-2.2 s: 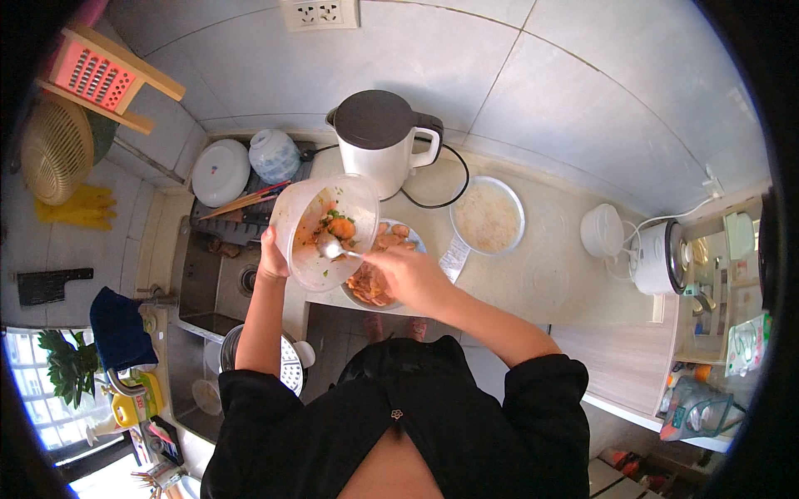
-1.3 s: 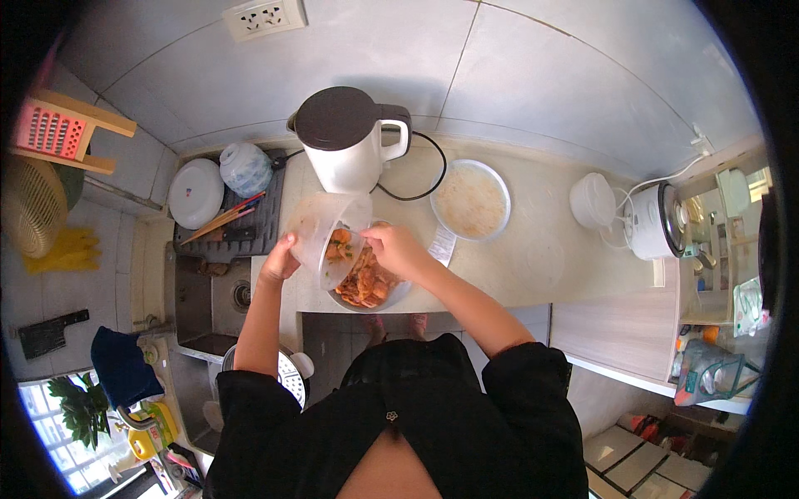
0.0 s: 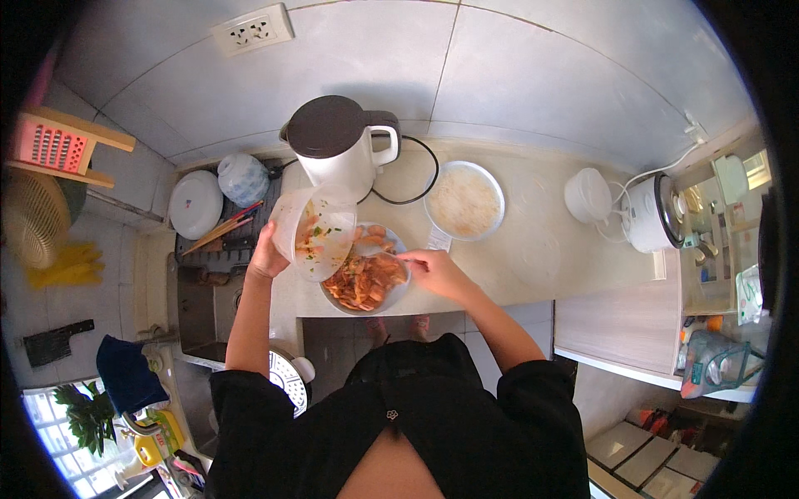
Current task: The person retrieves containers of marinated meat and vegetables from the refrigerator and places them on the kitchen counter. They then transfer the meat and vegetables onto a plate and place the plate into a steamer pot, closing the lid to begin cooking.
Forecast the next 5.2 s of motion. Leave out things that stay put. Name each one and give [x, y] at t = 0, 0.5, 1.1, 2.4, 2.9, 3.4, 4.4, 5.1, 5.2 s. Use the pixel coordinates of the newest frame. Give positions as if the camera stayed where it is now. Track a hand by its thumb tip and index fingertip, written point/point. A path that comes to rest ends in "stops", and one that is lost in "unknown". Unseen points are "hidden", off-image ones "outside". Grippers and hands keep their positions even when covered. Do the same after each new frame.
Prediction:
metal spoon with red handle: [380, 252] [350, 246] [344, 242] [339, 230] [342, 244] [338, 251] [357, 245] [371, 257] [362, 257]
left hand: [270, 219]/[304, 208] [283, 225]/[316, 214] [274, 227]/[310, 211] [268, 223]/[302, 205] [265, 218]/[299, 199] [261, 221]/[295, 200] [285, 226]/[312, 213] [295, 231]/[309, 217] [297, 231]/[310, 213]
right hand: [412, 267]/[401, 258] [381, 258]/[368, 251] [376, 257]/[360, 247] [389, 251]/[367, 235] [378, 257]/[359, 248] [381, 268]/[360, 255] [383, 259]/[373, 248] [403, 274]/[389, 263] [396, 273]/[381, 261]

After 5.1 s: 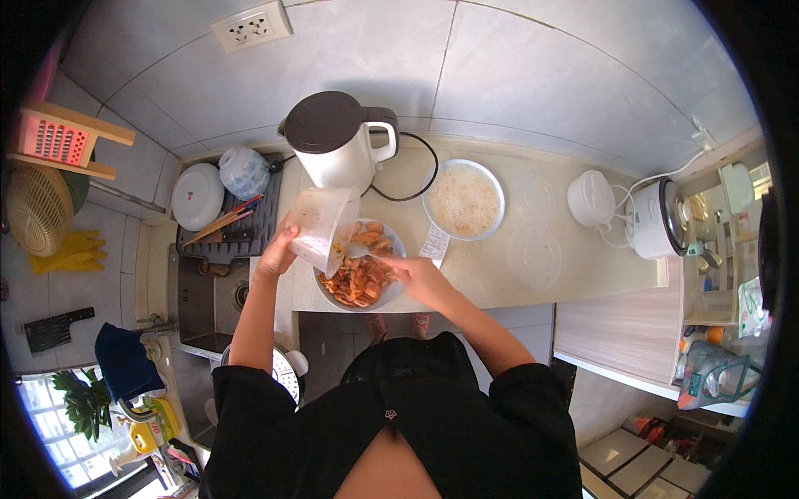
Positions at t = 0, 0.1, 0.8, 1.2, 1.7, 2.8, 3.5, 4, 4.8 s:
clear round plastic container: [322, 227] [325, 227] [318, 228] [320, 229] [309, 232] [297, 235] [267, 251] [267, 272] [276, 274]
metal spoon with red handle: [367, 253] [358, 253] [360, 257] [365, 249] [369, 253] [368, 261] [378, 250] [373, 237] [392, 245]
left hand: [292, 226]/[308, 212] [294, 225]/[308, 208] [289, 230]/[301, 208] [295, 232]/[302, 205] [287, 232]/[295, 208] [261, 235]/[289, 222] [234, 261]/[264, 241] [258, 284]/[278, 270] [306, 315]/[302, 311]
right hand: [398, 271]/[385, 260] [391, 270]/[376, 257] [388, 271]/[370, 253] [391, 268]/[376, 251] [396, 270]/[381, 255] [400, 274]/[387, 264] [394, 259]/[385, 255] [398, 248]/[386, 240] [418, 258]/[407, 247]

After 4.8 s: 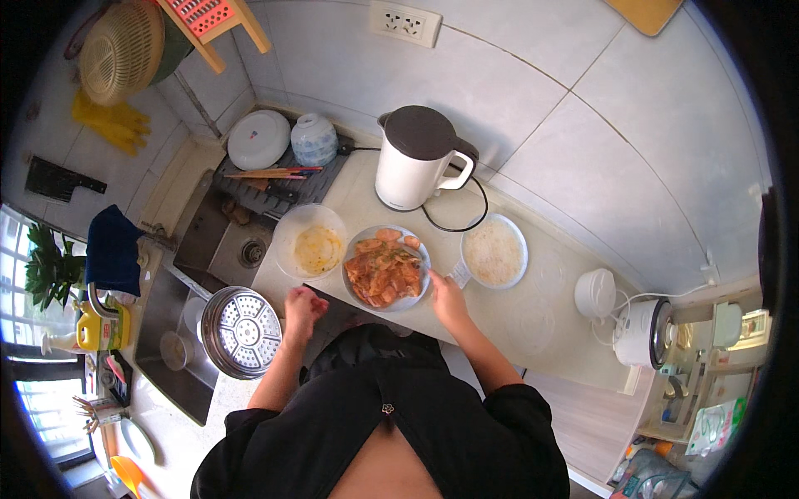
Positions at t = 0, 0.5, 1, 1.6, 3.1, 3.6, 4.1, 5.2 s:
metal spoon with red handle: [419, 264] [421, 259] [317, 266] [325, 246] stops
plate of marinated meat: [386, 267] [386, 267] [386, 267] [386, 267] [269, 326] [271, 323] [267, 329] [462, 428]
steel steamer basket with white handles: [240, 332] [240, 332] [240, 332] [240, 332] [240, 332] [250, 332] [252, 333] [493, 454]
left hand: [313, 293]/[310, 288] [346, 309]/[348, 304] [337, 308]/[342, 300] [350, 297]/[354, 283] [225, 380]/[221, 372] [225, 360]/[226, 345] [224, 355]/[229, 349] [433, 482]/[445, 453]
right hand: [437, 285]/[432, 271] [434, 286]/[429, 274] [318, 265]/[324, 274] [475, 333]/[472, 335] [292, 327]/[292, 324] [288, 321]/[294, 324] [294, 306]/[303, 303] [537, 448]/[528, 445]

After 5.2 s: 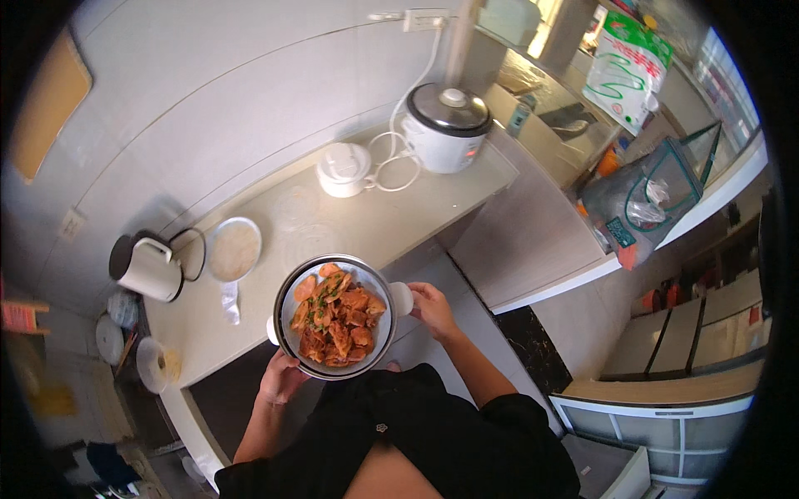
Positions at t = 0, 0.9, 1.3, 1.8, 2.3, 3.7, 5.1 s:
plate of marinated meat: [335, 316] [360, 231] [340, 206] [378, 140] [424, 135] hidden hidden
steel steamer basket with white handles: [335, 317] [392, 177] [381, 141] [416, 90] [453, 97] [445, 96] [445, 96]
steel pot lid with white knob: [449, 107] [445, 108] [449, 107] [532, 126] [538, 146] [444, 108] [443, 106]
left hand: [297, 361]/[304, 338] [346, 236]/[349, 229] [340, 204]/[340, 201] [376, 134]/[378, 143] [416, 129]/[418, 139] [400, 165]/[401, 166] [439, 134]/[437, 110]
right hand: [415, 286]/[405, 289] [449, 113]/[445, 98] [453, 104]/[447, 90] [545, 129]/[538, 126] [550, 151]/[544, 148] [448, 103]/[441, 90] [443, 101]/[437, 90]

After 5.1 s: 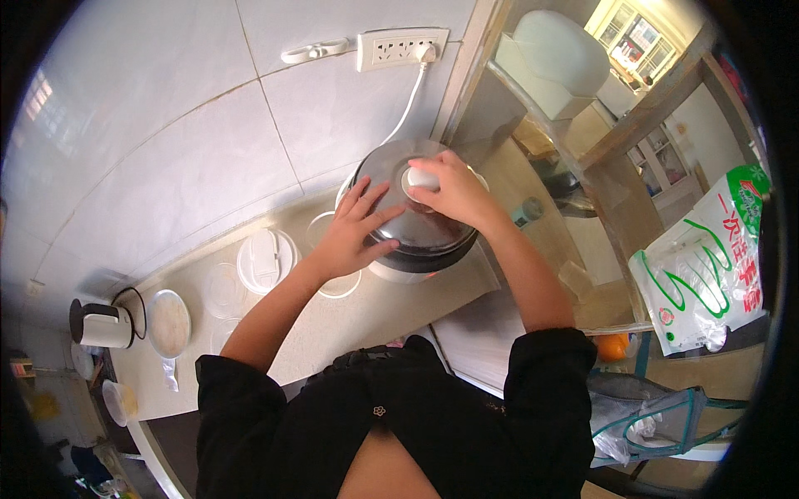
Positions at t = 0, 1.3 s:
left hand: [393, 246]/[401, 208] [316, 338]/[318, 331]
right hand: [419, 188]/[417, 163] [384, 322]/[378, 315]

